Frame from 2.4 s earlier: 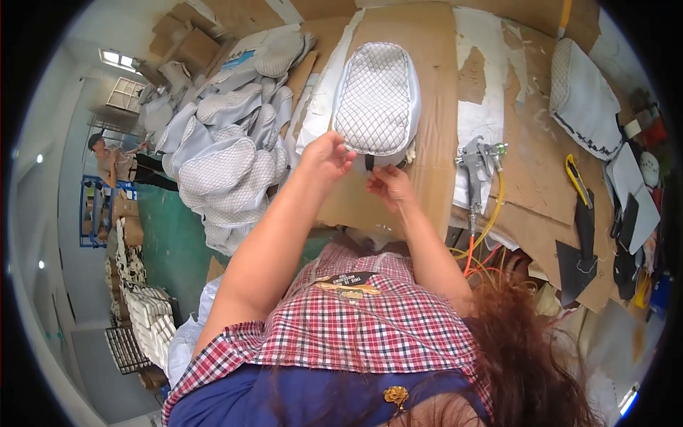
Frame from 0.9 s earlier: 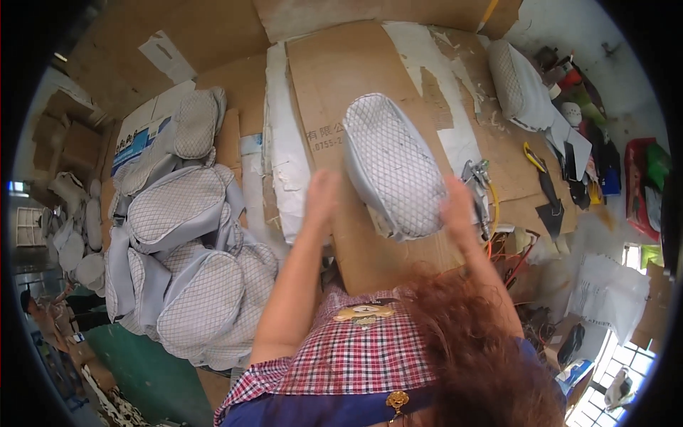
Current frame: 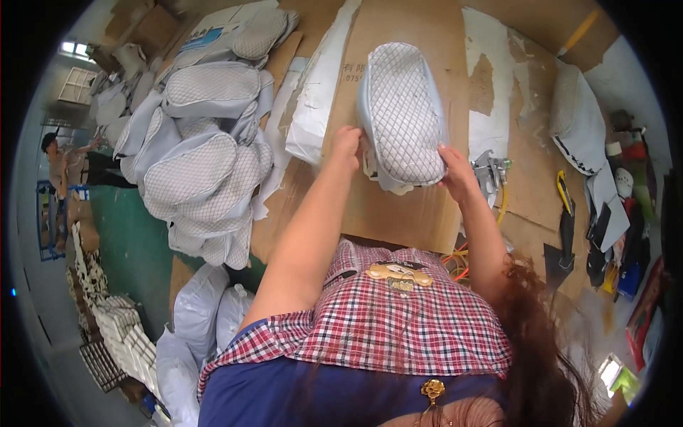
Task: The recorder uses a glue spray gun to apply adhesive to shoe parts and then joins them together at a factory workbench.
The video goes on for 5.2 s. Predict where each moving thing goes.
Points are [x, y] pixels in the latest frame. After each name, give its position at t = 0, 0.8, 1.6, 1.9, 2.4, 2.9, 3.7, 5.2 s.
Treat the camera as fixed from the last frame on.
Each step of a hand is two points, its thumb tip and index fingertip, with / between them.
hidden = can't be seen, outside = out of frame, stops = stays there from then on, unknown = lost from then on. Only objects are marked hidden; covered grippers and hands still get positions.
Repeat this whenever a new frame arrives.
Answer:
metal glue spray gun: [488, 171] [488, 171] [488, 171] [488, 171] [489, 170] [527, 246] [532, 307] outside
grey quilted fabric cover: [403, 115] [415, 100] [418, 109] [405, 123] [411, 115] [406, 122] stops
left hand: [362, 126]/[363, 125] [381, 119]/[403, 106] [366, 139]/[384, 128] [374, 169]/[377, 159] [428, 171]/[425, 141] [376, 44]/[373, 46] [293, 123]/[294, 122] [275, 212]/[276, 207]
right hand: [440, 145]/[433, 148] [451, 148]/[417, 131] [450, 152]/[443, 142] [431, 184]/[435, 177] [483, 192]/[496, 169] [501, 264]/[518, 227] [505, 316]/[534, 269] outside/[463, 418]

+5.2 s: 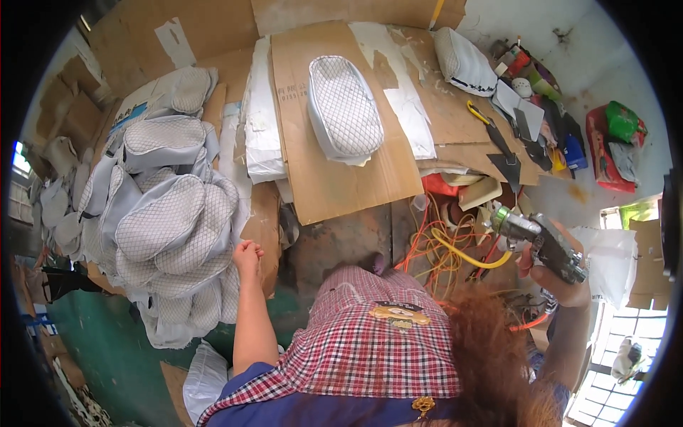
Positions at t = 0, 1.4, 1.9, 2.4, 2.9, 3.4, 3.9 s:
metal glue spray gun: [542, 241] [484, 114] [415, 124] stops
grey quilted fabric cover: [345, 109] [360, 71] [345, 82] [332, 47] [192, 15] [152, 86] hidden
grey quilted fabric cover: hidden hidden hidden hidden [377, 75] [371, 37] [342, 96]
left hand: [253, 244]/[252, 240] [344, 62]/[347, 68] [309, 79]/[310, 79] [299, 19]/[298, 19] [155, 3]/[163, 0] [141, 63]/[143, 58] [295, 21]/[298, 21]
right hand: [535, 273]/[534, 218] [478, 132]/[471, 118] [364, 129]/[350, 120] [359, 62]/[352, 57] [421, 49]/[399, 44] outside [361, 3]/[353, 8]

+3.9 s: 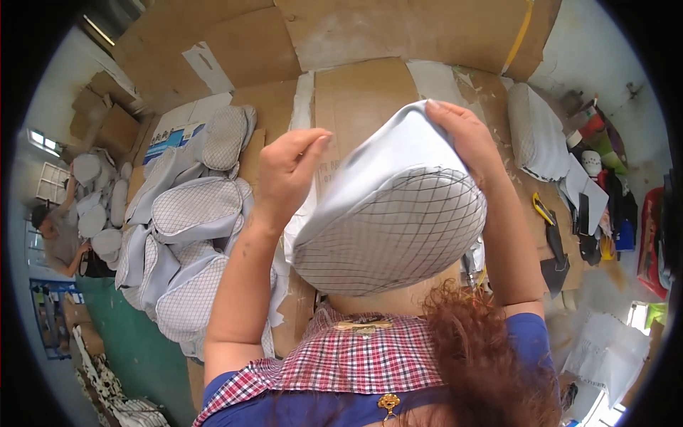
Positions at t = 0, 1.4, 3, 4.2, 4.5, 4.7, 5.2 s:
grey quilted fabric cover: [390, 213] [486, 164] [486, 164] [473, 163] [484, 155] [496, 143] [545, 231]
grey quilted fabric cover: hidden [334, 66] [379, 213] [386, 199] stops
left hand: [325, 140]/[330, 132] [345, 179]/[353, 181] [352, 258]/[349, 249] [434, 177]/[435, 179] [456, 190]/[465, 200] [446, 173]/[462, 182] [493, 230]/[501, 217]
right hand: [428, 105]/[415, 112] [374, 9]/[372, 5] [421, 247]/[422, 233] [485, 174]/[479, 178] [502, 147]/[486, 146] [505, 126]/[491, 122] [573, 238]/[531, 213]

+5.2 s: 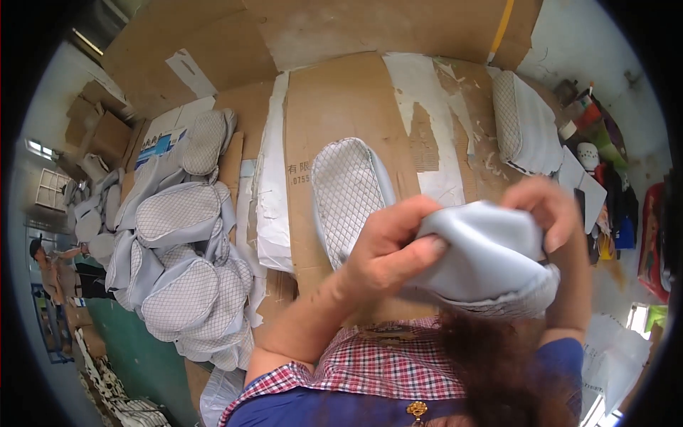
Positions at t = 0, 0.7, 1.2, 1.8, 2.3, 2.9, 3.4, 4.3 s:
metal glue spray gun: [447, 239] [447, 239] [447, 239] [442, 229] [482, 287] [484, 400] outside outside
grey quilted fabric cover: [486, 262] [357, 213] [358, 213] [357, 215] [354, 233] [320, 322] stops
left hand: [434, 248]/[448, 231] [315, 203]/[325, 203] [329, 268]/[343, 257] [316, 223]/[299, 208] [379, 242]/[371, 218] [328, 312]/[327, 297] [393, 331]/[398, 312] [299, 330]/[300, 326]
right hand: [554, 254]/[502, 220] [365, 137]/[360, 144] [424, 218]/[412, 201] [436, 252]/[444, 228] [469, 314]/[486, 278] outside/[468, 407] outside outside

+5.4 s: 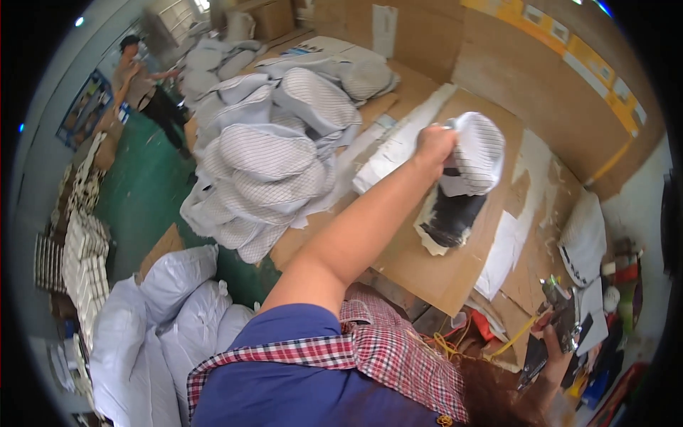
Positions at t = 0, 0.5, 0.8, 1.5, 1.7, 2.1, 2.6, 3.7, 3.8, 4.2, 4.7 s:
metal glue spray gun: [559, 310] [519, 257] [503, 260] [503, 260] [503, 260] [503, 260] [503, 260] [539, 287] [534, 286] [534, 320] [498, 381]
grey quilted fabric cover: [472, 155] [479, 177] [484, 170] [277, 56] [272, 67] hidden hidden hidden hidden hidden hidden
grey quilted fabric cover: hidden hidden hidden [526, 150] [503, 124] [492, 105] [463, 199] [462, 196] [467, 194] [460, 198] [460, 198]
left hand: [458, 139]/[458, 138] [451, 199]/[456, 202] [463, 165]/[470, 169] [235, 45]/[244, 48] [244, 58]/[246, 59] [473, 119]/[485, 116] [413, 224]/[418, 216] [471, 224]/[473, 202] [458, 247]/[467, 227] [356, 251]/[358, 241] [333, 262]/[335, 257]
right hand: [549, 327]/[556, 308] [511, 253]/[532, 239] [493, 226]/[490, 210] [558, 162]/[555, 153] [538, 120]/[533, 113] [522, 129]/[520, 121] [446, 258]/[448, 249] [525, 299]/[541, 271] [518, 302]/[537, 270] [511, 332]/[539, 301] [467, 390]/[509, 359]

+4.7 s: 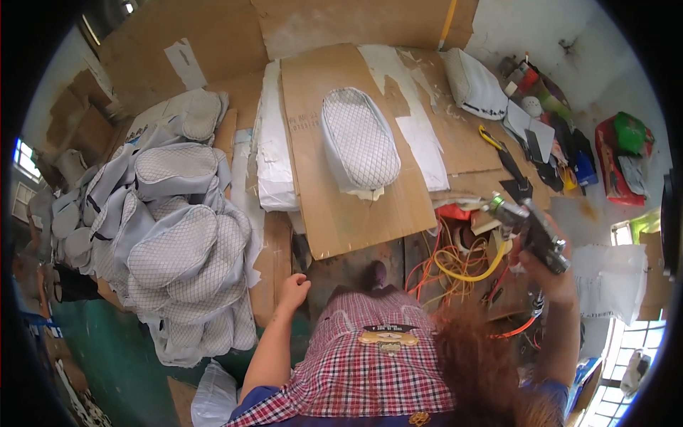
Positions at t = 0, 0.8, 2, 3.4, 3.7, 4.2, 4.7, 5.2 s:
metal glue spray gun: [534, 232] [541, 280] [515, 135] [453, 136] stops
grey quilted fabric cover: [360, 141] [360, 141] [356, 99] hidden hidden hidden hidden hidden
black padded form: [363, 156] [363, 156] [363, 156] [346, 144] [355, 126] stops
bunch of nested grey fabric covers: [475, 84] [475, 84] [475, 84] [475, 84] [475, 84] [475, 84] [473, 84] [400, 12]
left hand: [308, 282]/[305, 278] [305, 277]/[304, 274] [339, 89]/[338, 92] [340, 159]/[315, 155] [344, 133]/[329, 128] [461, 104]/[447, 88] [454, 98]/[450, 94] [405, 1]/outside
right hand: [522, 260]/[523, 211] [533, 309]/[535, 255] [515, 153]/[506, 143] [379, 168]/[376, 157] [477, 102]/[483, 100] [490, 97]/[495, 94] [494, 98]/[496, 96] [459, 58]/[442, 60]

